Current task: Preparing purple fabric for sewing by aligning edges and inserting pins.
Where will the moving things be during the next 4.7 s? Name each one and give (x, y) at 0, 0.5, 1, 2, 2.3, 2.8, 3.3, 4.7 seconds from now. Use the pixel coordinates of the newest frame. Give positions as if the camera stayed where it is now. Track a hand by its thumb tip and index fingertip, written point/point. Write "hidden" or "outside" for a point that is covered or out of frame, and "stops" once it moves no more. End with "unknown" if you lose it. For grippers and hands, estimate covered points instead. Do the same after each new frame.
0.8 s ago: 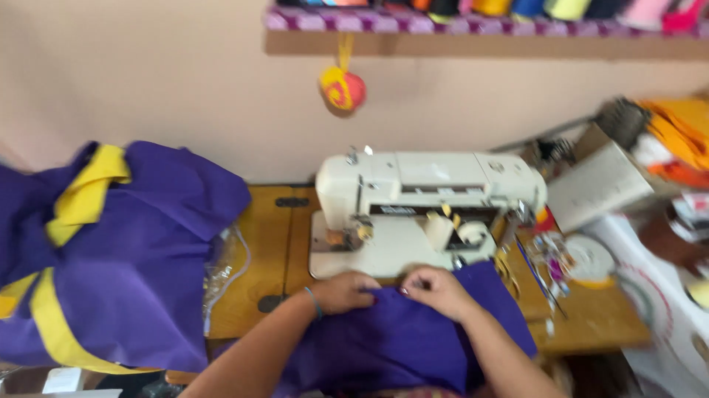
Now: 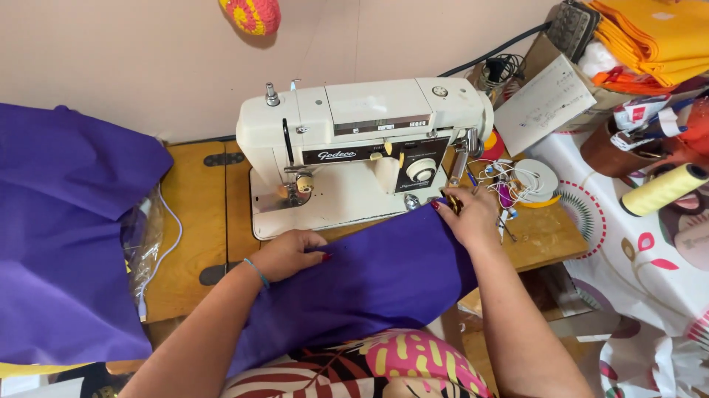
purple fabric piece with pinned hem: (360, 282) (359, 281) (353, 300) (317, 298) (318, 290) (311, 287) (304, 302) (329, 312)
left hand: (324, 257)/(331, 255) (323, 256)/(336, 251) (322, 272)/(340, 266) (262, 262)/(276, 254) (258, 255)/(268, 250) (280, 243)/(283, 221) (373, 274)/(374, 259) (266, 321)/(257, 327)
right hand: (439, 205)/(448, 192) (437, 209)/(439, 196) (395, 248)/(394, 230) (412, 238)/(417, 240) (405, 221)/(413, 232) (392, 212)/(401, 240) (372, 238)/(400, 249) (421, 231)/(419, 222)

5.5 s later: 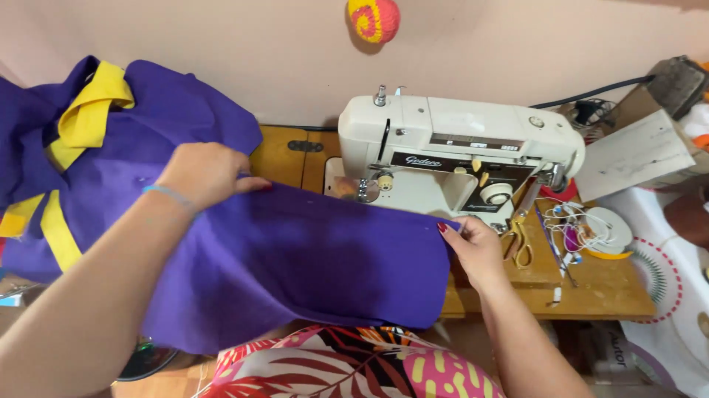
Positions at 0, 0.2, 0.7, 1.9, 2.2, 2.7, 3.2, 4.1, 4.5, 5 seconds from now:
purple fabric piece with pinned hem: (299, 260) (306, 259) (293, 212) (272, 247) stops
left hand: (264, 184)/(240, 181) (272, 197)/(253, 191) (372, 308)/(384, 293) (389, 213)/(389, 210) (391, 220)/(391, 211) (388, 221)/(391, 210) (388, 221)/(391, 211) (402, 219)/(401, 210) (401, 212)/(395, 217) (394, 208)/(395, 216)
right hand: (443, 226)/(447, 226) (425, 221)/(433, 210) (436, 279)/(433, 284) (413, 219)/(412, 211) (415, 219)/(413, 213) (416, 213)/(412, 211) (413, 210)/(413, 207) (408, 213)/(410, 209) (412, 213)/(412, 209) (415, 214)/(411, 208)

